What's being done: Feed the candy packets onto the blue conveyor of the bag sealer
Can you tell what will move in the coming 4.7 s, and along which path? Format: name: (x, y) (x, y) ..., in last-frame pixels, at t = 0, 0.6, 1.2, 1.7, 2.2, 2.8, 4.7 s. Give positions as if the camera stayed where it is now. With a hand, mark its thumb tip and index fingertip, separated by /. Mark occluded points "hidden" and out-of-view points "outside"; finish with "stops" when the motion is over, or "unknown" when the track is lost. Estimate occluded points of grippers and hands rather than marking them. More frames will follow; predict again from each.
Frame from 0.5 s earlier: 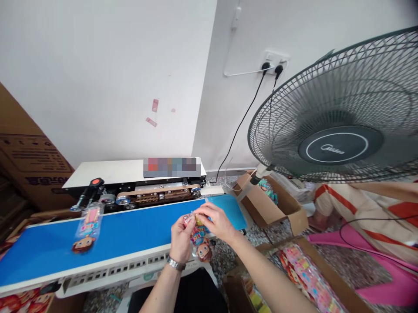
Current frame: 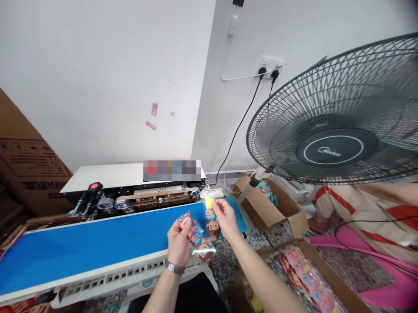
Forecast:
yellow doll-print candy packet: (211, 216) (188, 216) (125, 226) (125, 226) hidden hidden hidden
pink doll-print candy packet: (197, 238) (197, 236) (199, 231) (198, 232) (212, 213) (184, 216) hidden
left hand: (191, 218)/(189, 215) (187, 216)/(187, 216) (191, 219)/(191, 219) (189, 217)/(190, 219) (184, 215)/(183, 211) (192, 228)/(189, 222) unknown
right hand: (212, 203)/(211, 206) (198, 215)/(197, 204) (196, 228)/(195, 215) (197, 228)/(196, 223) (210, 206)/(212, 202) (210, 239)/(208, 223) outside

